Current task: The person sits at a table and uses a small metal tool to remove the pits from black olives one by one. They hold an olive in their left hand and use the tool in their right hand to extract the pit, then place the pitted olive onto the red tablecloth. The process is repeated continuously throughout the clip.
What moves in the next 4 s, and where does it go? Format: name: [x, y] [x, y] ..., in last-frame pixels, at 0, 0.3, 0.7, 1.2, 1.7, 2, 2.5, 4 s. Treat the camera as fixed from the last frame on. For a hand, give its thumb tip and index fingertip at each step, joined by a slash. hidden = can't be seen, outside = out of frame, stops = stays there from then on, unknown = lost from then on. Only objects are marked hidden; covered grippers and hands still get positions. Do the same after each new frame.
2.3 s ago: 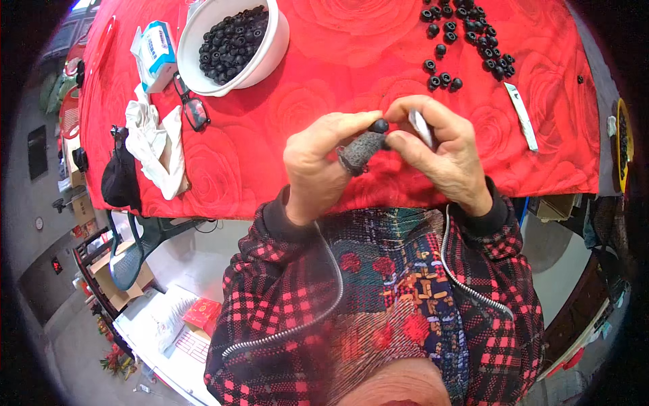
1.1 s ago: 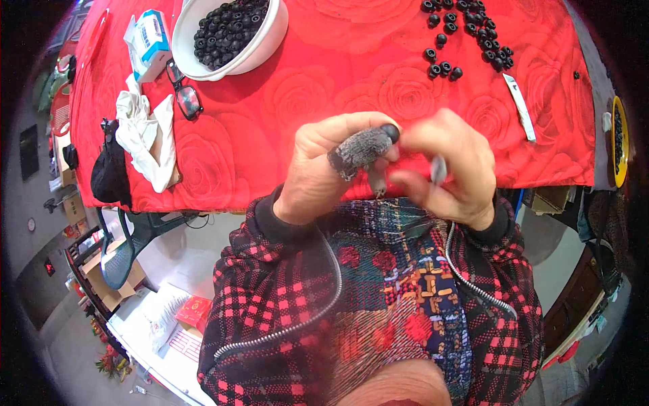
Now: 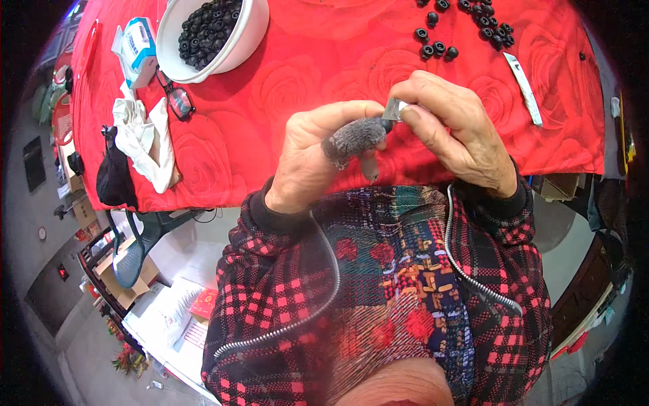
small metal blade with white wrapped handle: [396, 110] [398, 110] [412, 135] [418, 157] [439, 135] [473, 115] [471, 108] [440, 190]
black olive-like bead: [386, 125] [390, 125] [364, 99] [386, 124] hidden hidden hidden hidden
black olive-like bead: [427, 52] [427, 52] [427, 52] [427, 52] [427, 52] [427, 52] [421, 50] [395, 144]
left hand: [362, 128]/[382, 111] [369, 129]/[388, 113] [345, 100]/[363, 92] [367, 118]/[398, 114] [196, 58]/[187, 31] [239, 19]/outside [422, 56]/[420, 37] [384, 138]/[404, 131]
right hand: [405, 113]/[400, 103] [407, 112]/[402, 102] [413, 147]/[406, 135] [390, 137]/[389, 108] [417, 108]/[423, 101] [454, 88]/[463, 82] [452, 86]/[459, 81] [397, 157]/[404, 135]

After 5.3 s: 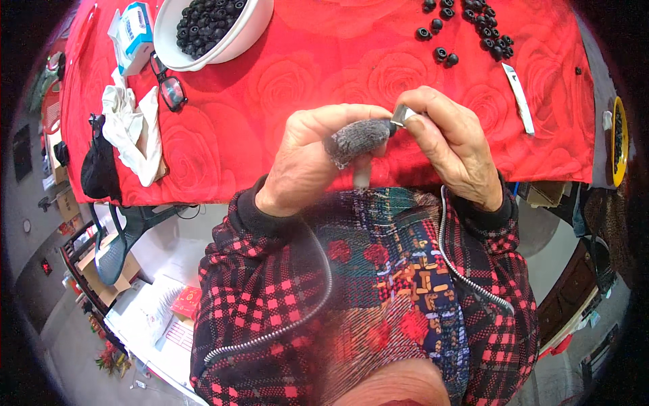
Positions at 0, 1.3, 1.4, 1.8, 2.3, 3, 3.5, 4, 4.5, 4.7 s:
small metal blade with white wrapped handle: [403, 116] [424, 159] [424, 172] [403, 110] [398, 106] [415, 113] [421, 160] [425, 122] [398, 107] [396, 107]
black olive-like bead: [391, 128] [392, 120] [389, 115] [385, 123] [386, 119] [380, 109] [387, 136] [386, 118] stops
left hand: [368, 133]/[387, 116] [368, 120]/[391, 114] [372, 123]/[389, 108] [365, 132]/[383, 108] [361, 125]/[382, 106] [364, 121]/[371, 93] [369, 150]/[389, 137] [361, 117]/[386, 110] stops
right hand: [408, 124]/[401, 109] [390, 136]/[399, 107] [389, 145]/[399, 121] [406, 118]/[400, 103] [402, 113]/[399, 101] [376, 122]/[383, 102] [395, 155]/[389, 120] [420, 141]/[415, 92] [407, 113]/[399, 101] [404, 113]/[396, 104]

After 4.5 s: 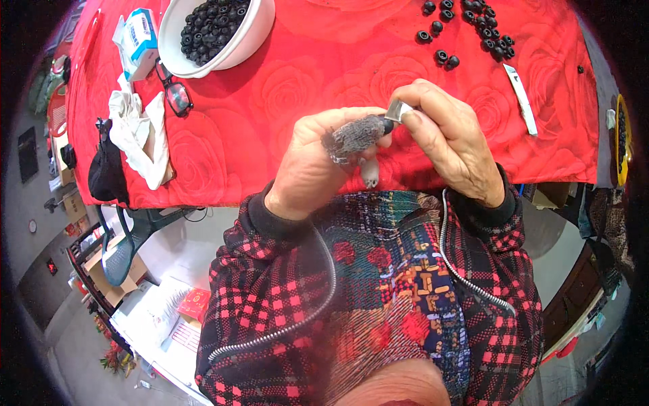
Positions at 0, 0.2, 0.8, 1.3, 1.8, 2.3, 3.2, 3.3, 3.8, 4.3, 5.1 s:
small metal blade with white wrapped handle: [399, 111] [396, 111] [395, 105] [394, 105] [383, 121] [389, 101] [390, 105] [390, 106] [384, 122] [400, 157] [431, 116]
black olive-like bead: [387, 125] [386, 125] [385, 119] [385, 119] [369, 103] [381, 117] [384, 119] [383, 119] [368, 104] [377, 124] hidden
left hand: [360, 126]/[385, 116] [359, 125]/[385, 114] [360, 120]/[384, 111] [364, 120]/[385, 110] [353, 106]/[374, 99] [359, 118]/[382, 109] [365, 120]/[383, 113] [364, 119]/[383, 112] [348, 103]/[372, 104] [356, 127]/[370, 124] [366, 23]/outside
right hand: [407, 116]/[399, 105] [404, 117]/[397, 108] [404, 108]/[397, 102] [401, 109]/[396, 105] [393, 127]/[391, 116] [399, 106]/[392, 98] unknown

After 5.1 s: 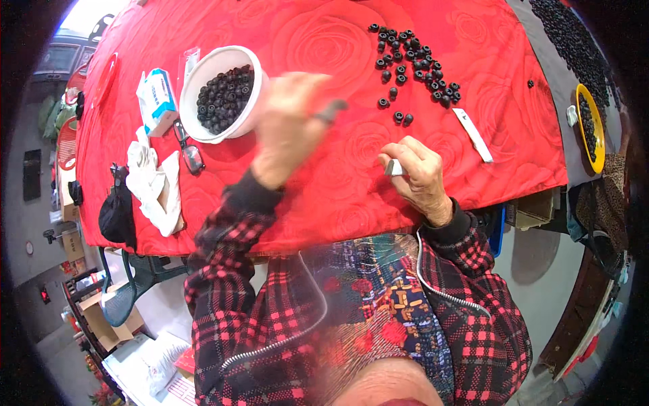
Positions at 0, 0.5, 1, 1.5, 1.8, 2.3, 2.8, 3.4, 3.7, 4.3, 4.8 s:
small metal blade with white wrapped handle: [394, 167] [395, 170] [383, 183] [397, 202] [400, 204] [405, 214] [368, 167] [367, 165] [366, 164] [366, 165] [376, 160]
black olive-like bead: [383, 104] [373, 118] [358, 174] [357, 199] [359, 204] [358, 182] [358, 179] [360, 178] [359, 176] [360, 177] [350, 166]
left hand: [336, 100]/[324, 78] [369, 121]/[367, 118] [336, 163]/[355, 163] [350, 206]/[359, 206] [348, 209]/[360, 207] [344, 188]/[361, 172] [339, 182]/[357, 169] [340, 181]/[357, 167] [340, 179]/[357, 167] [343, 176]/[360, 169] [338, 171]/[354, 161]
right hand: [384, 163]/[391, 155] [384, 162]/[389, 153] [358, 185]/[354, 164] [357, 212]/[352, 189] [360, 213]/[353, 191] [365, 199]/[367, 176] [374, 171]/[368, 161] [371, 170]/[367, 159] [369, 168]/[366, 159] [370, 170]/[366, 163] [377, 161]/[371, 156]

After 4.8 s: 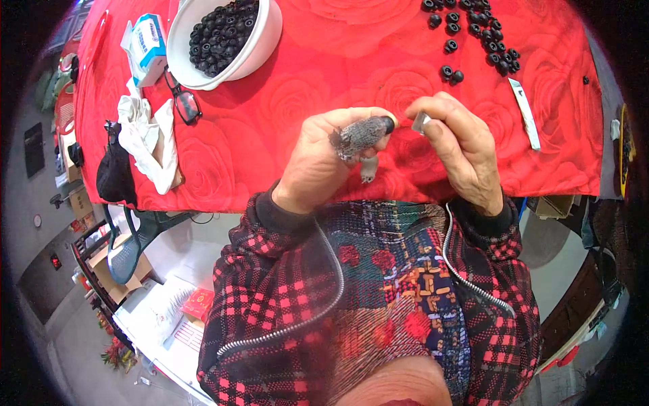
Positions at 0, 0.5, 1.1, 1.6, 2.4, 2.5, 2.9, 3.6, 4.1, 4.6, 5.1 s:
small metal blade with white wrapped handle: [421, 123] [403, 125] [405, 124] [444, 143] [450, 164] [441, 156] [436, 188] [420, 136] [406, 132] [406, 132] [400, 172]
black olive-like bead: [387, 124] [396, 140] [396, 138] [381, 120] [390, 141] [389, 141] [397, 163] [395, 153] [391, 146] [394, 145] [379, 120]
left hand: [372, 129]/[391, 117] [377, 143]/[395, 127] [374, 131]/[395, 126] [357, 126]/[381, 111] [382, 157]/[387, 131] [384, 154]/[386, 128] [381, 170]/[391, 156] [377, 157]/[394, 138] [373, 148]/[391, 134] [374, 141]/[393, 134] [362, 121]/[381, 117]
right hand: [423, 124]/[415, 116] [410, 129]/[407, 120] [410, 128]/[407, 119] [417, 160]/[414, 131] [404, 160]/[412, 140] [399, 158]/[405, 138] [395, 172]/[401, 149] [424, 147]/[419, 125] [412, 142]/[407, 124] [413, 141]/[407, 125] [401, 187]/[398, 165]

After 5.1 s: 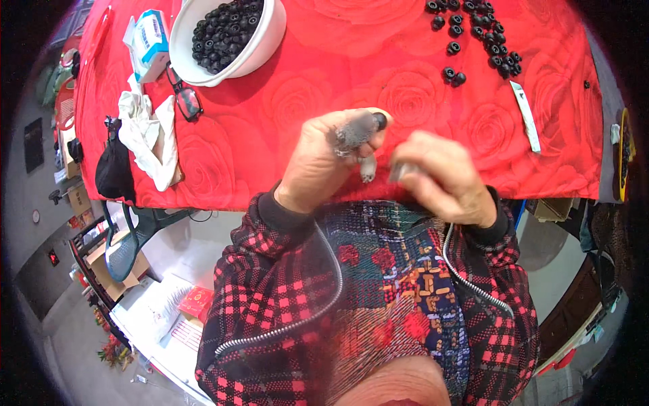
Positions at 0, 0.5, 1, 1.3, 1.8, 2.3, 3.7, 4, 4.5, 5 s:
small metal blade with white wrapped handle: [400, 173] [412, 185] [454, 122] [471, 123] [476, 125] [438, 167] [436, 148] [411, 132] stops
black olive-like bead: [379, 121] [386, 142] hidden hidden hidden hidden hidden hidden hidden hidden
black olive-like bead: [449, 74] [449, 74] [449, 74] [449, 74] [449, 78] [400, 159] [383, 142] [388, 142] stops
left hand: [362, 122]/[381, 118] [369, 142]/[386, 144] [175, 48]/[169, 35] [412, 62]/[419, 49] [435, 77]/[438, 66] [378, 139]/[397, 148] [364, 151]/[386, 129] [371, 153]/[388, 129] [372, 147]/[389, 128] [371, 145]/[388, 128]
right hand: [401, 187]/[398, 166] [389, 159]/[391, 138] [437, 115]/[446, 105] [453, 108]/[459, 101] [453, 110]/[462, 101] [404, 163]/[402, 147] [425, 166]/[422, 128] [416, 142]/[414, 120] stops

